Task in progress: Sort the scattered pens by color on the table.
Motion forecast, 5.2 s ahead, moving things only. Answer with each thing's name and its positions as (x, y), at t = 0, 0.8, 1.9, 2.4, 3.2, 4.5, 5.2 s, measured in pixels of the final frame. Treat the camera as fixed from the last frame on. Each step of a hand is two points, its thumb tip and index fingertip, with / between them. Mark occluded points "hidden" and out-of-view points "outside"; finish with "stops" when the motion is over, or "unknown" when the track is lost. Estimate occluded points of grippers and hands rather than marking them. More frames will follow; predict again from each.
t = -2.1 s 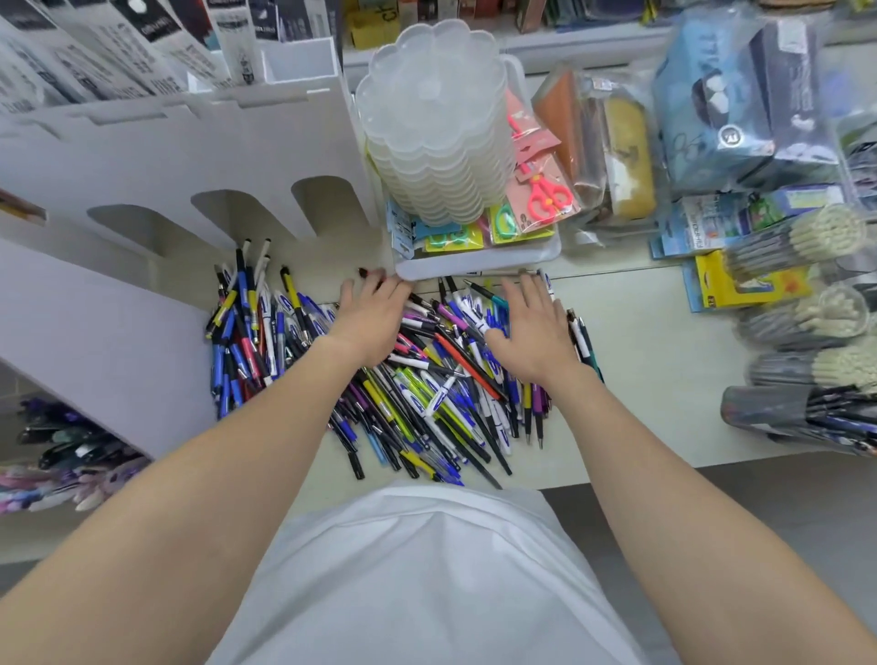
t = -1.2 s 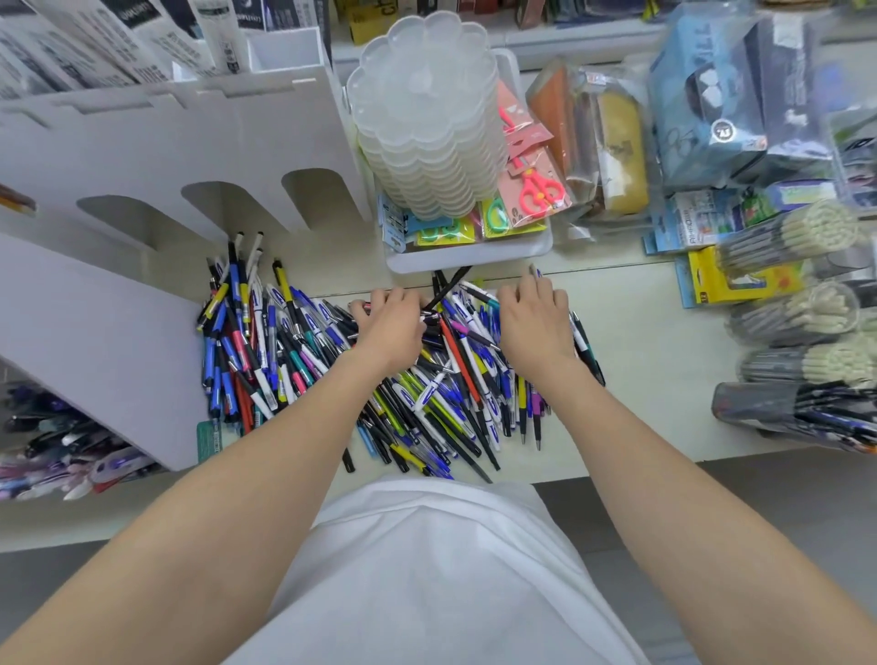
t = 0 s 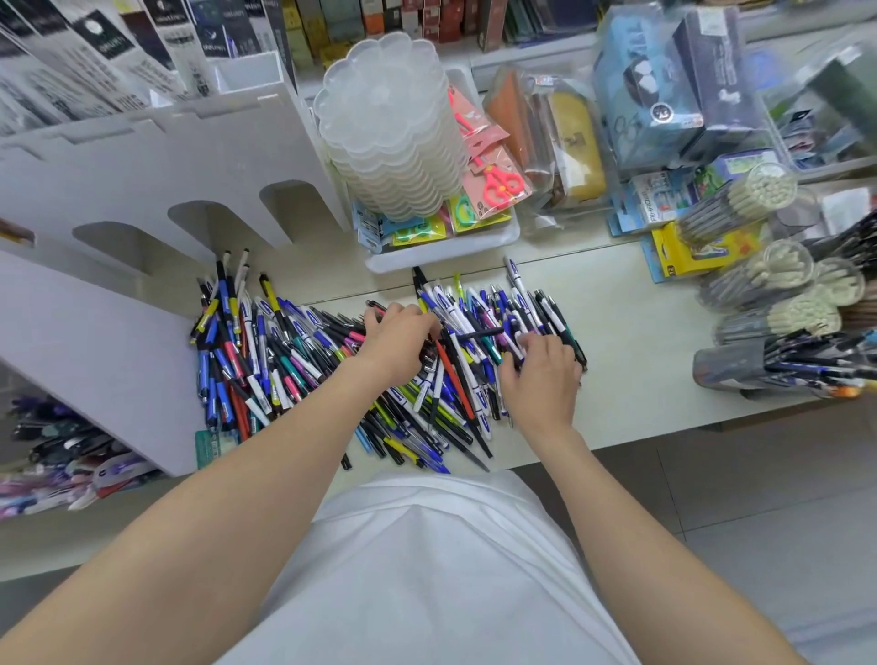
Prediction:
orange-red pen with black tip: (454, 377) (455, 380) (532, 346) (545, 365) stops
left hand: (401, 348)/(434, 334) (376, 345)/(398, 325) (435, 337)/(482, 314) (428, 388)/(438, 374) (369, 419)/(310, 416) (362, 423)/(307, 408) (342, 416)/(330, 389)
right hand: (516, 358)/(523, 346) (440, 379)/(480, 352) (539, 358)/(540, 329) (498, 447)/(520, 447) (501, 365)/(503, 353) (439, 446)/(434, 409) (416, 436)/(433, 425)

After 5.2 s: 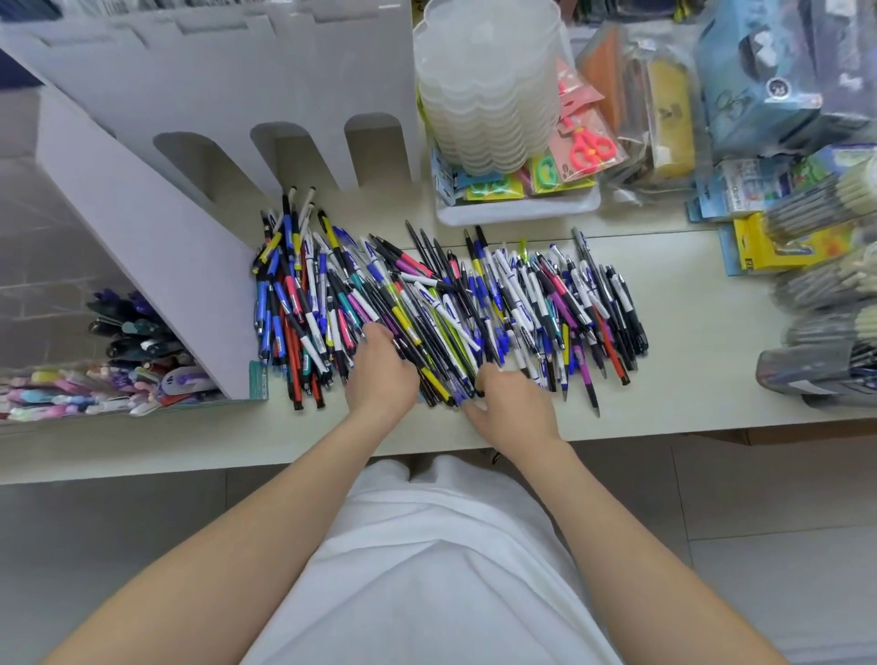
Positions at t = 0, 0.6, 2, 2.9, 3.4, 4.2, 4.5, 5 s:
left hand: (395, 366)/(386, 338) (404, 347)/(391, 335) (390, 283)/(362, 262) (376, 246)/(365, 217) (374, 271)/(392, 229) (369, 281)/(398, 252) (403, 272)/(411, 230) (439, 403)/(411, 371)
right hand: (468, 395)/(487, 387) (456, 381)/(446, 379) (473, 292)/(490, 264) (447, 283)/(442, 248) (437, 289)/(441, 256) (446, 286)/(439, 266) (473, 309)/(470, 317) (504, 421)/(528, 410)

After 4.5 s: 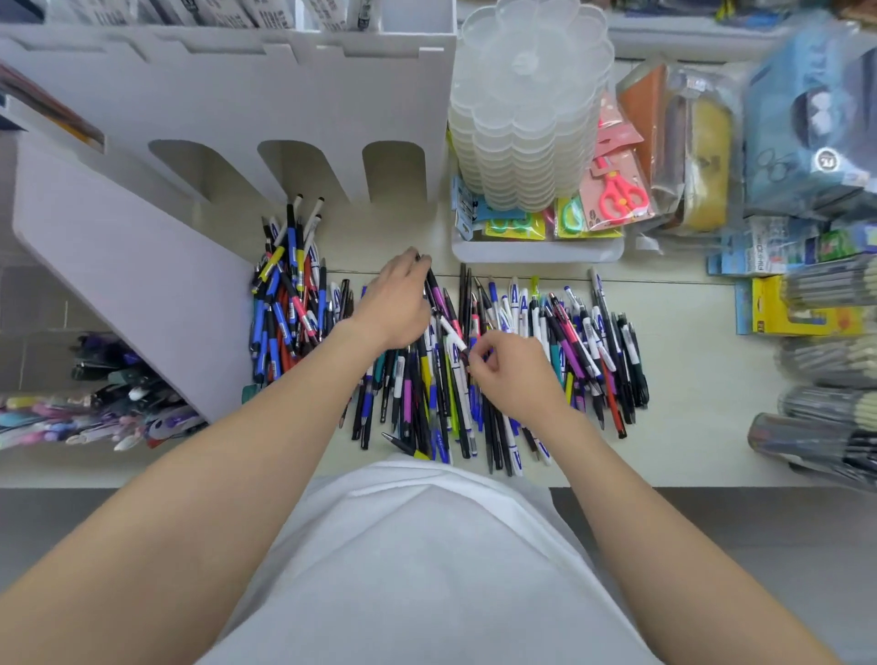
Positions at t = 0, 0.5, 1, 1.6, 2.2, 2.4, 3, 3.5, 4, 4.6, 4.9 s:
left hand: (409, 302)/(422, 257) (437, 451)/(411, 415) (408, 424)/(413, 415) (393, 409)/(365, 363) (425, 498)/(396, 373) (412, 468)/(388, 365) (399, 403)/(386, 348) (388, 360)/(377, 331) (403, 361)/(386, 336) (394, 370)/(383, 309) (397, 383)/(382, 326)
right hand: (480, 355)/(476, 362) (499, 465)/(524, 460) (501, 449)/(496, 426) (469, 491)/(489, 419) (469, 471)/(482, 423) (476, 449)/(478, 420) (465, 446)/(483, 396) (399, 482)/(393, 455) (430, 450)/(424, 421) (437, 320)/(431, 291) (419, 294)/(405, 252)

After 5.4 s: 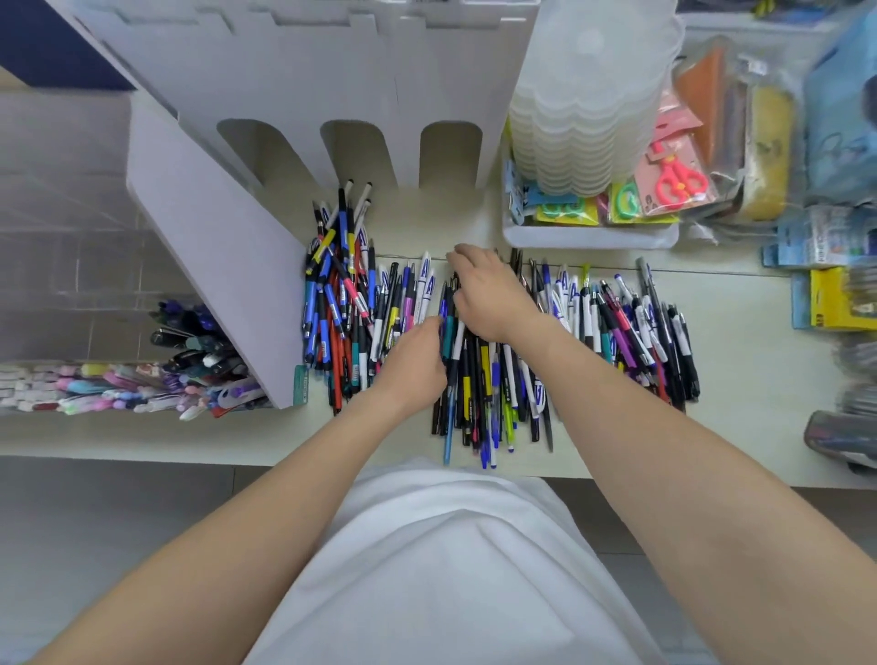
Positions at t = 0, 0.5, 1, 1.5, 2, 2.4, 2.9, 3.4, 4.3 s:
left hand: (431, 360)/(440, 326) (461, 427)/(443, 312) (447, 321)/(454, 274) (433, 332)/(452, 300) (417, 313)/(460, 273) (406, 302)/(440, 286) (407, 310)/(450, 273) (408, 312)/(442, 285) (406, 340)/(438, 288)
right hand: (464, 291)/(456, 258) (455, 339)/(452, 276) (448, 437)/(491, 323) (447, 403)/(486, 324) (458, 433)/(467, 398) (463, 418)/(472, 413) (430, 441)/(439, 408) (445, 420)/(446, 417) (462, 496)/(471, 428)

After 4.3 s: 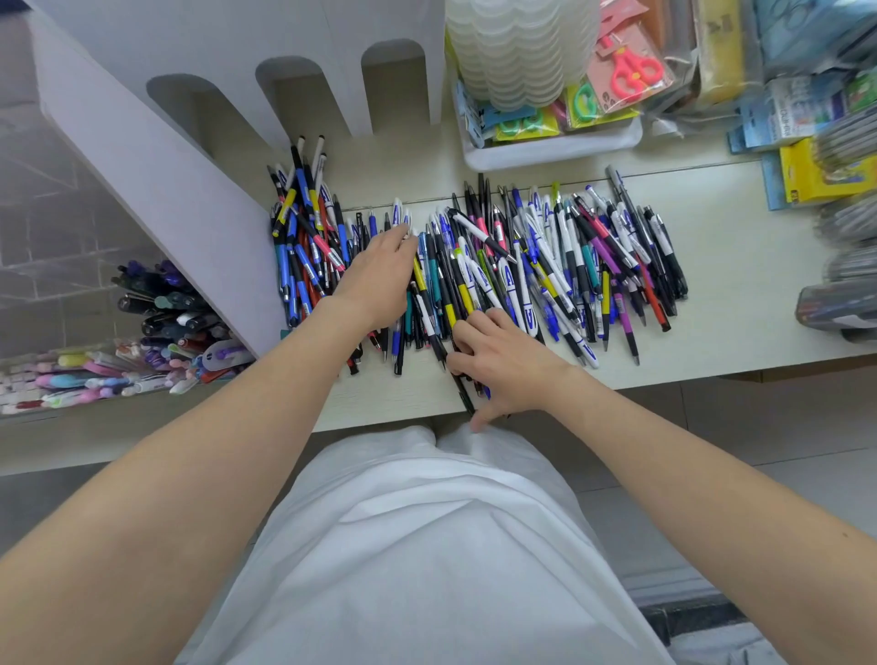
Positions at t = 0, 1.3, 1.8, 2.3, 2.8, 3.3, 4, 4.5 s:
blue pen with black grip: hidden hidden hidden hidden hidden hidden (452, 227) (426, 175)
left hand: (386, 287)/(409, 229) (366, 247)/(348, 229) (347, 243)/(319, 180) (358, 263)/(330, 231) (327, 294)/(312, 265) (349, 282)/(328, 264) (402, 321)/(396, 318) (439, 273)/(426, 280)
right hand: (468, 427)/(467, 362) (446, 329)/(444, 309) (412, 262)/(405, 243) (342, 221)/(378, 212) (396, 236)/(404, 231) (348, 335)/(380, 284) (494, 276)/(508, 248) (510, 299)/(537, 262)

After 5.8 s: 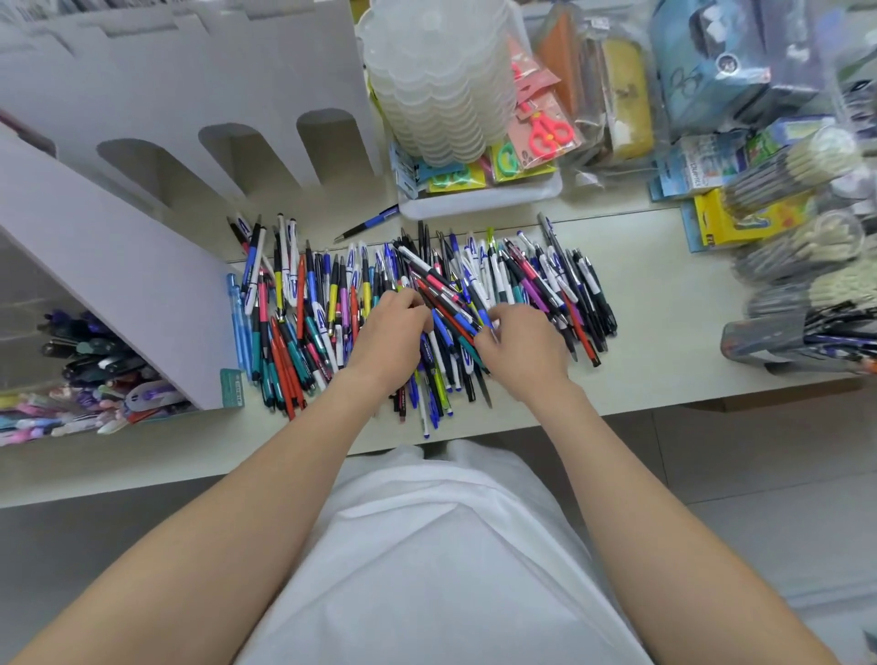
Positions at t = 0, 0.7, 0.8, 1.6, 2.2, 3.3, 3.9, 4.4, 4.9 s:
left hand: (401, 332)/(426, 325) (322, 275)/(307, 256) (302, 269)/(275, 253) (271, 247)/(266, 246) (272, 256)/(295, 242) (416, 293)/(405, 271) (336, 294)/(327, 285) (308, 328)/(230, 321) (306, 332)/(238, 326)
right hand: (493, 331)/(493, 328) (407, 269)/(408, 261) (390, 262)/(383, 252) (305, 240)/(316, 251) (274, 223)/(302, 234) (422, 253)/(433, 249) (430, 285)/(427, 269) (351, 341)/(344, 338) (294, 398)/(335, 398)

